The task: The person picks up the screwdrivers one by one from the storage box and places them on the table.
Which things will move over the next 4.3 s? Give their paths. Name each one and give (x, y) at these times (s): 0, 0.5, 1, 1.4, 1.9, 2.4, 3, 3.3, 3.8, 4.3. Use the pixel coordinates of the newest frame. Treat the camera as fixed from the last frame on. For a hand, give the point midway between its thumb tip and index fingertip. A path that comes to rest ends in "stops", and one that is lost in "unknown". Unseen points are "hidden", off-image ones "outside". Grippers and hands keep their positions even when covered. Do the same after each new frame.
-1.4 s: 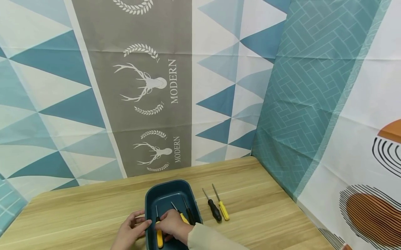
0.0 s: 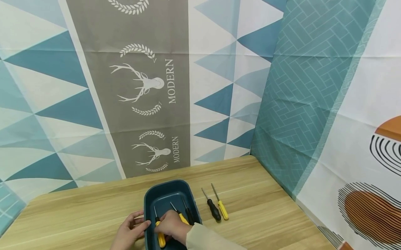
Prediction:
yellow screwdriver with black collar: (159, 228) (165, 222) (168, 221) (170, 220) (171, 217) (171, 216) (172, 215) (173, 214) (177, 211) (184, 207)
right hand: (152, 231) (158, 224) (162, 223) (164, 222) (165, 219) (166, 218) (166, 216) (167, 215) (171, 211) (178, 207)

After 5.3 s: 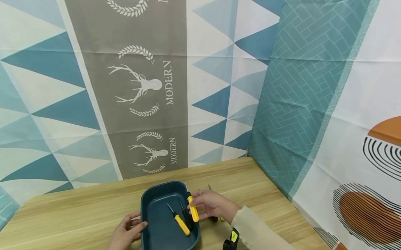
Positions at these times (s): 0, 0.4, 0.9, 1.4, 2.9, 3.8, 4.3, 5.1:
yellow screwdriver with black collar: (192, 203) (195, 201) (201, 199) (205, 199) (216, 198) (221, 200) (223, 200) (225, 201)
right hand: (186, 203) (190, 201) (196, 199) (201, 198) (212, 199) (217, 201) (219, 202) (221, 203)

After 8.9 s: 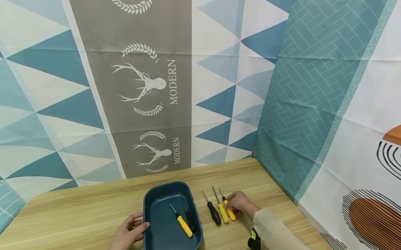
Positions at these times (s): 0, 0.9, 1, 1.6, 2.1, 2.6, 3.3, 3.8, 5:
right hand: (224, 207) (224, 201) (223, 200) (203, 199) (192, 204) (189, 207) stops

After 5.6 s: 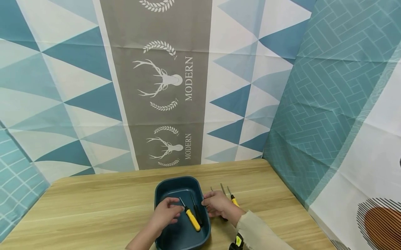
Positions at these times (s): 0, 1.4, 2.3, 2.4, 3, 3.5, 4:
left hand: (176, 206) (184, 218) (186, 217) (186, 217) (186, 218) (185, 217) (186, 210)

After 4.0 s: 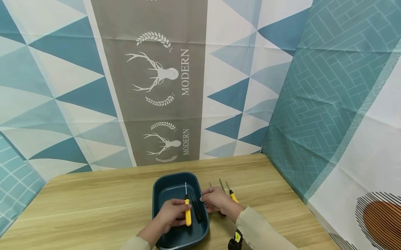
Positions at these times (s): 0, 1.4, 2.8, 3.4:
yellow screwdriver with black collar: (187, 205) (174, 200) (152, 203) (143, 208)
left hand: (184, 206) (170, 204) (147, 206) (138, 211)

